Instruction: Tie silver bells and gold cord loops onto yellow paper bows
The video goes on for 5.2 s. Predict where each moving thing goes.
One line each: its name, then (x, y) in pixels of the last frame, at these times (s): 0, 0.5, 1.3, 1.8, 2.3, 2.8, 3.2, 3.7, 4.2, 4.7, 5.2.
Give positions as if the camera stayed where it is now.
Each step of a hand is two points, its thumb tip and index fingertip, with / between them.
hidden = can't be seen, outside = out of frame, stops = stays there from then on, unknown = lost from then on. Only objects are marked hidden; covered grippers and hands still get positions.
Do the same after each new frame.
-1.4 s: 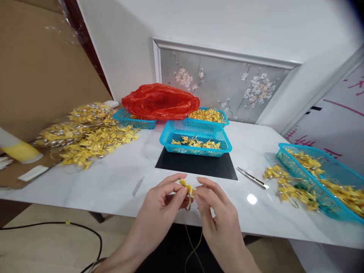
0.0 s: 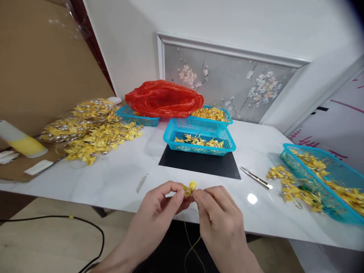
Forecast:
yellow bow with silver bell and gold loop: (190, 189) (190, 193) (190, 191) (192, 185) (194, 186) (183, 189) (182, 192) (188, 186) (194, 192) (184, 196) (185, 195)
needle with yellow thread: (192, 246) (189, 243) (189, 240) (188, 240) (190, 240) (202, 189) (206, 187) (194, 191) (182, 195) (175, 185) (172, 196)
left hand: (189, 190)/(190, 198) (188, 189)/(187, 200) (185, 184)/(185, 199) (186, 191)/(193, 200) (187, 197)/(194, 208) (179, 182)/(177, 196) (180, 179)/(174, 195) (181, 181)/(179, 195) (184, 178)/(186, 171) (171, 172)/(175, 165) (167, 172)/(171, 170)
right hand: (201, 196)/(191, 193) (199, 195)/(191, 197) (199, 194)/(189, 201) (196, 194)/(189, 194) (197, 189)/(194, 196) (255, 169)/(253, 177) (229, 176)/(227, 173) (189, 191)/(192, 198) (192, 194)/(190, 201) (191, 194)/(190, 209) (202, 199)/(195, 210)

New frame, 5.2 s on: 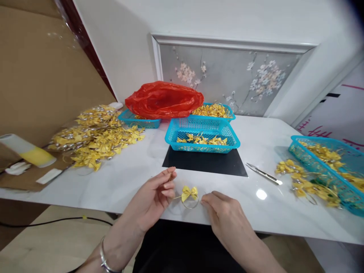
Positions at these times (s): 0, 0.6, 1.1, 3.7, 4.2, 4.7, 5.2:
yellow bow with silver bell and gold loop: (190, 196) (199, 196) (197, 197) (181, 188) (186, 195) (196, 202) (197, 207)
metal thread snips: (264, 174) (264, 174) (264, 174) (264, 174) (256, 169) (254, 183) (215, 207)
needle with yellow thread: (177, 197) (208, 191) (205, 193) (237, 182) hidden hidden hidden
left hand: (171, 174)/(174, 171) (182, 194)/(179, 207) (181, 177)/(169, 199) (178, 184)/(182, 176) (183, 194)/(189, 186) (193, 204)/(197, 195) (196, 207)/(198, 197)
right hand: (208, 199)/(202, 210) (219, 188)/(214, 196) (220, 191)/(212, 198) unknown

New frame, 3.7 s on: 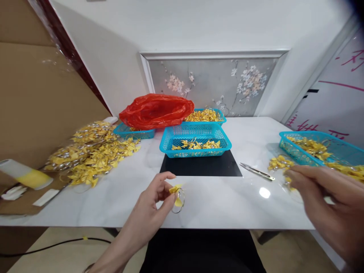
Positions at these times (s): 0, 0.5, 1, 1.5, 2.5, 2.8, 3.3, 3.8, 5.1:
yellow bow with silver bell and gold loop: (177, 196) (181, 202) (190, 208) (190, 212) (194, 218) (177, 192) (145, 189) (98, 179) hidden
metal thread snips: (257, 172) (251, 169) (244, 184) (206, 211) (202, 210) (221, 194) hidden hidden (250, 175)
needle with yellow thread: (233, 184) hidden hidden hidden hidden (188, 246) (188, 246) (188, 246) (191, 196)
left hand: (174, 192)/(178, 184) (178, 202)/(183, 193) (187, 210)/(190, 201) (190, 213)/(191, 202) (192, 219)/(194, 208) (177, 193)/(175, 177) (143, 186)/(148, 185) (101, 173)/(100, 180) (178, 197)/(174, 213)

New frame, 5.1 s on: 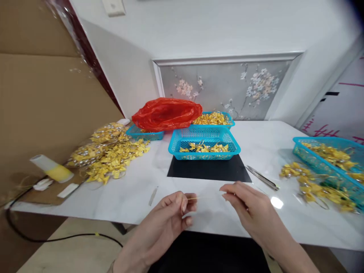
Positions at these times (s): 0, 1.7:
needle with yellow thread: (199, 198) (202, 209)
left hand: (187, 197)/(183, 212) (122, 181)/(134, 178)
right hand: (227, 193)/(222, 197) (211, 202)/(206, 212)

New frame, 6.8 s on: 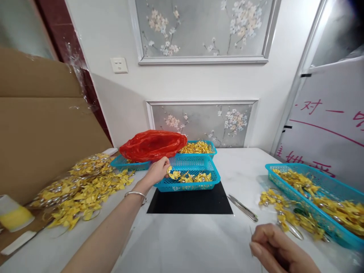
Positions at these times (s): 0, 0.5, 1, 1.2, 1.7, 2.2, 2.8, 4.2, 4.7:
yellow bow with silver bell and gold loop: hidden hidden hidden hidden hidden (177, 166) (187, 252) (181, 244) (183, 247)

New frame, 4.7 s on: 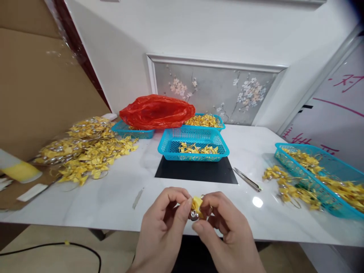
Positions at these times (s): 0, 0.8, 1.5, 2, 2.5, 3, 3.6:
yellow bow with silver bell and gold loop: (196, 208) (195, 202) (195, 204) (197, 208) (197, 216) (197, 216) (202, 220)
left hand: (191, 200)/(190, 211) (191, 202)/(196, 201) (194, 203)/(193, 210) (198, 202)/(193, 217) (186, 192)/(190, 192) (192, 195)/(189, 194) (199, 211)/(198, 205)
right hand: (198, 216)/(197, 214) (203, 208)/(199, 211) (207, 209)/(197, 212) (205, 205)/(203, 217) (204, 203)/(207, 220) (211, 201)/(206, 217) (211, 205)/(211, 221)

